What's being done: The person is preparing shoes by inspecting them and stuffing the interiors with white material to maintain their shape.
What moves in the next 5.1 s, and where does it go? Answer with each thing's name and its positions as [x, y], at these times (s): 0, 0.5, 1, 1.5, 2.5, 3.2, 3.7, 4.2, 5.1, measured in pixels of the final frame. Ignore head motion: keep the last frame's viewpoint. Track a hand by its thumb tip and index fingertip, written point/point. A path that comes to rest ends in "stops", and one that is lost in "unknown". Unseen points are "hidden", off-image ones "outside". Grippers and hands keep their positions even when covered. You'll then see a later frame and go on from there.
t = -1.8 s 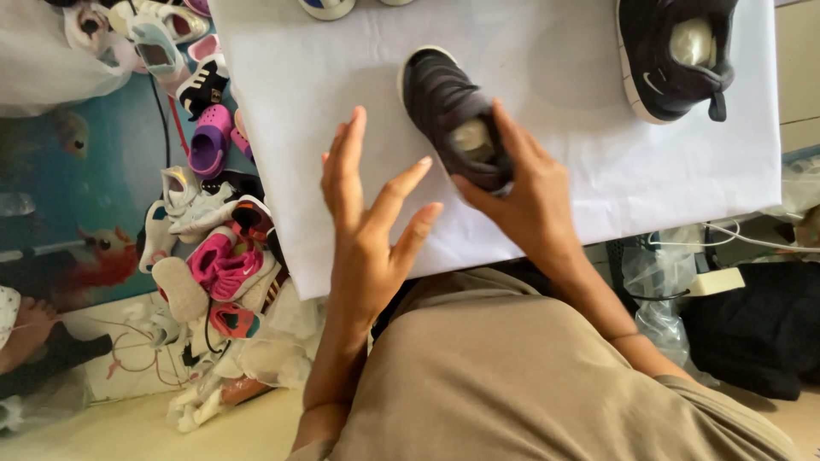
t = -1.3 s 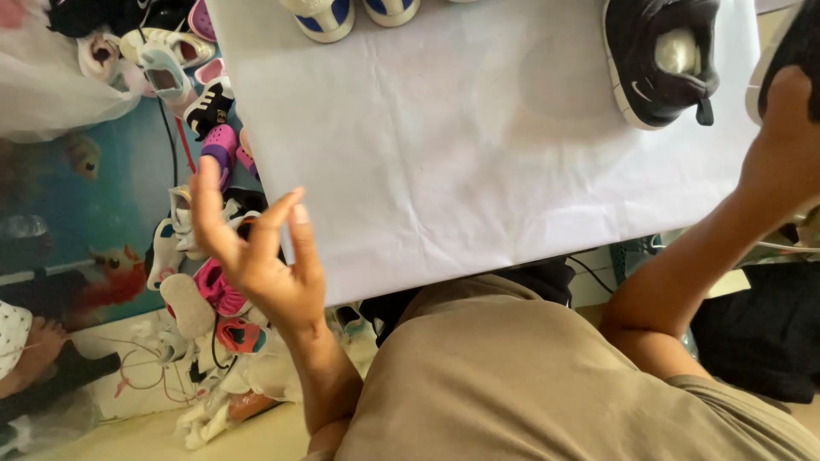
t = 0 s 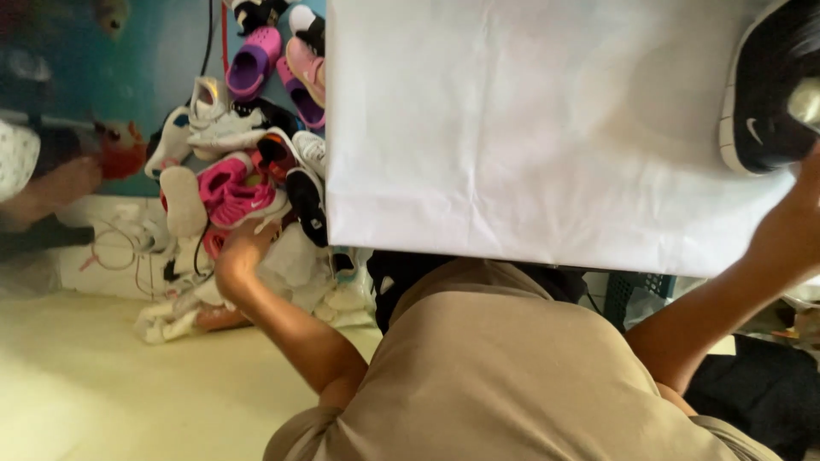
maroon Adidas shoe with white toe: [275, 152] [275, 152] [275, 152] [273, 147] [447, 244] [507, 191] [535, 166] [562, 160] [685, 127]
maroon Adidas shoe with white toe: [273, 231] [273, 231] [273, 231] [273, 231] hidden hidden hidden [259, 243] [507, 162]
left hand: [276, 220]/[262, 220] [315, 228]/[305, 229] [316, 196]/[307, 202] [307, 154]/[282, 137] [416, 204]/[426, 203] [274, 221]/[265, 216] [287, 233]/[272, 229] [237, 253]/[221, 249] [498, 99]/[490, 93]
right hand: outside/[799, 184] [544, 191]/[546, 171] [525, 202]/[527, 185] [518, 189]/[518, 174] unknown

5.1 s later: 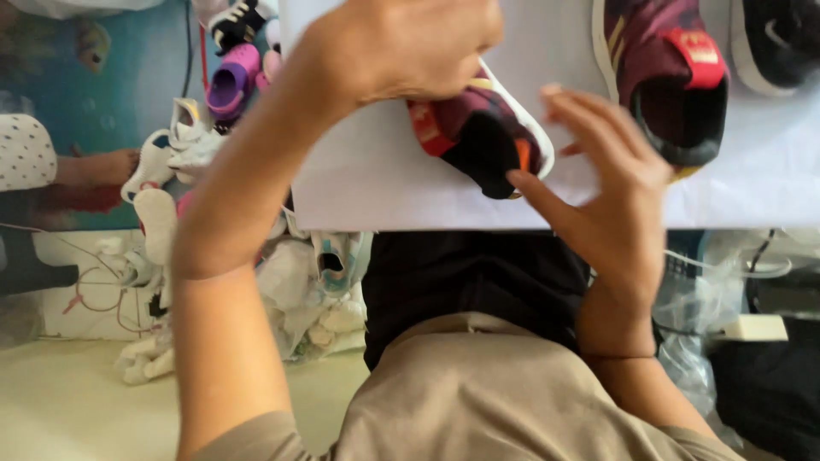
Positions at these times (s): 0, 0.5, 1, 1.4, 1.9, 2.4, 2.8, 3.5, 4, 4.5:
maroon Adidas shoe with white toe: [480, 125] [497, 73] [519, 81] [519, 83] [507, 73] [505, 74] [501, 80] [498, 75] [496, 73] [528, 157]
white stuffing paper: hidden hidden hidden hidden hidden hidden hidden [213, 308] [205, 335] [391, 67]
left hand: [462, 57]/[454, 55] [201, 121]/[212, 118] [273, 323]/[262, 313] [274, 317]/[267, 319] [279, 284]/[267, 268] [300, 296]/[289, 260] [303, 305]/[299, 259] [250, 281]/[247, 300] [207, 331]/[180, 335] [307, 117]/[295, 47]
right hand: [524, 162]/[551, 98] [528, 143]/[560, 57] [557, 106]/[547, 42] [552, 107]/[549, 43] [535, 99]/[532, 39] [536, 98]/[532, 37] [534, 102]/[530, 43] [535, 97]/[529, 34] [536, 93]/[531, 30] [612, 22]/outside

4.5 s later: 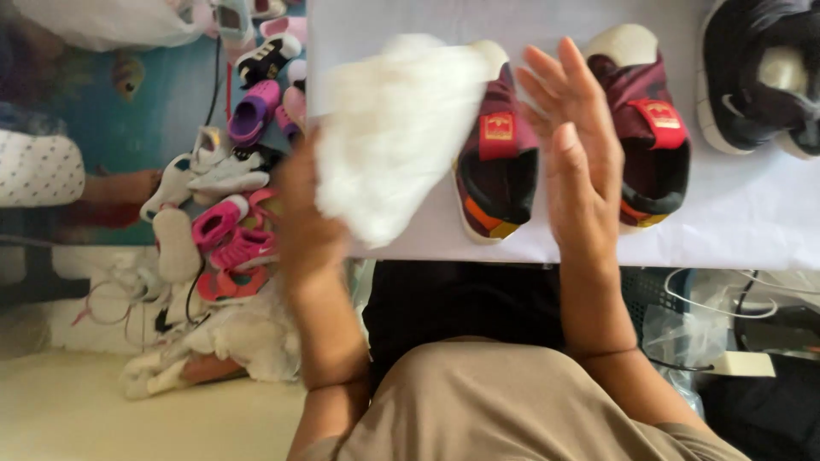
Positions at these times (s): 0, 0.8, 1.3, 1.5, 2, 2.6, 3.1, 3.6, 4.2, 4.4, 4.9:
maroon Adidas shoe with white toe: [495, 143] [495, 143] [495, 143] [495, 143] [495, 143] [495, 143] [495, 143] [495, 143] [495, 143] [489, 127] [484, 130]
white stuffing paper: [395, 134] [535, 119] [541, 106] [554, 115] [624, 139] [595, 134] [516, 121] [523, 110] [467, 161] [464, 228] [472, 205]
left hand: [323, 175]/[316, 116] [536, 178]/[508, 112] [496, 114]/[494, 113] [502, 126]/[497, 129] [610, 222]/[581, 105] [559, 206]/[552, 153] [515, 157]/[500, 102] [509, 141]/[474, 87] [480, 195]/[451, 130] [465, 230]/[447, 184] [470, 175]/[443, 165]
right hand: [564, 126]/[566, 46] [582, 100]/[629, 54] [599, 106]/[587, 75] [640, 100]/[605, 64] [672, 144]/[662, 90] [640, 145]/[632, 100] [566, 123]/[569, 88] [562, 136]/[570, 93] [555, 144]/[569, 102] [524, 165]/[531, 111] [509, 153]/[508, 125]

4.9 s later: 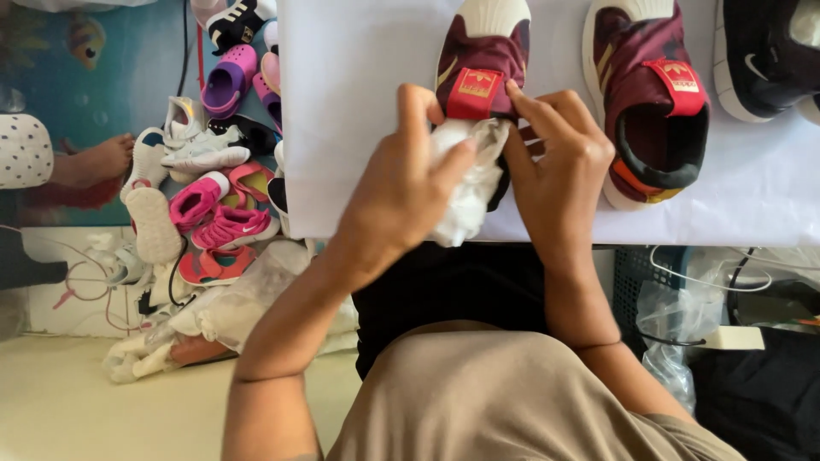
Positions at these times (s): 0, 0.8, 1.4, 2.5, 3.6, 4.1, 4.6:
maroon Adidas shoe with white toe: [480, 90] [486, 81] [487, 77] [496, 73] [494, 67] stops
white stuffing paper: [466, 177] [498, 152] [506, 133] [499, 111] hidden [488, 117] [490, 118]
left hand: [465, 143]/[434, 131] [458, 171]/[508, 143] [461, 122]/[497, 104] [473, 126]/[470, 76] [478, 91]/[478, 74] [476, 126]/[465, 81] [469, 110]/[479, 80]
right hand: [507, 118]/[508, 84] [543, 120]/[521, 75] [544, 110]/[525, 68] [514, 128]/[535, 54] [511, 105]/[533, 52] [535, 112]/[536, 58] [511, 128]/[525, 63]

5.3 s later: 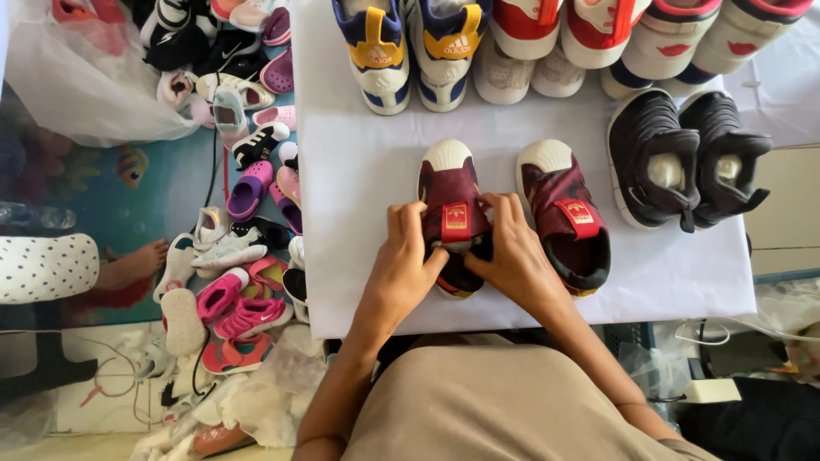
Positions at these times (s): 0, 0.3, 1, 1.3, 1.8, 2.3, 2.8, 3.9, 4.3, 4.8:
left hand: [437, 254]/[427, 211] [436, 256]/[426, 217] [446, 260]/[430, 219] [455, 246]/[451, 205] [451, 227]/[446, 226] [439, 232]/[445, 222] [458, 225]/[442, 202] [442, 234]/[438, 209] [429, 239]/[433, 218] [430, 234]/[426, 207]
right hand: [467, 263]/[480, 202] [469, 258]/[480, 208] [471, 263]/[480, 188] [471, 243]/[456, 203] [485, 243]/[455, 201] [479, 239]/[465, 204] [490, 235]/[472, 200] [483, 235]/[472, 195] [481, 242]/[463, 201] [473, 242]/[461, 206]

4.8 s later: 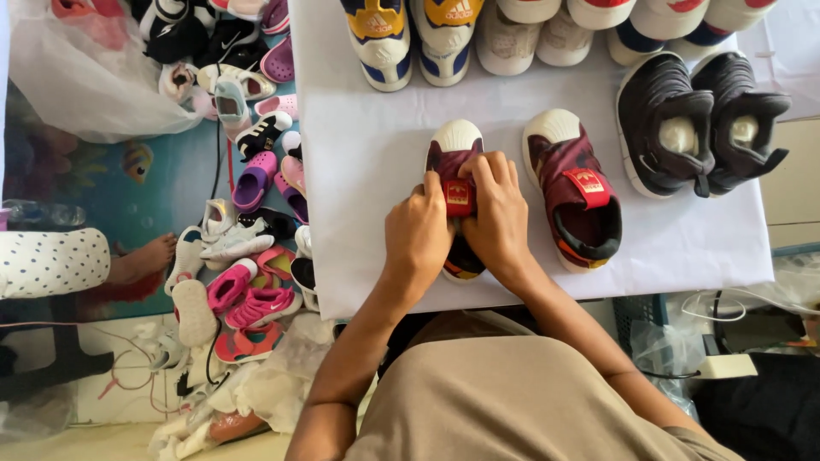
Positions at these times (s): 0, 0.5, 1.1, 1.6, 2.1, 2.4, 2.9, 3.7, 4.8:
maroon Adidas shoe with white toe: [457, 196] [452, 183] [456, 173] [452, 179] [456, 181] stops
left hand: [436, 210]/[431, 183] [431, 207]/[426, 183] [448, 202]/[434, 151] [440, 210]/[449, 173] [453, 224]/[453, 176] [454, 223]/[452, 177] [443, 225]/[456, 170] [436, 230]/[453, 175] [442, 216]/[455, 181]
right hand: [480, 216]/[467, 179] [480, 206]/[454, 166] [481, 205]/[464, 154] [479, 206]/[461, 151] [480, 225]/[459, 155] [477, 225]/[460, 156] [492, 222]/[459, 159] [483, 228]/[459, 158] [477, 226]/[461, 166]

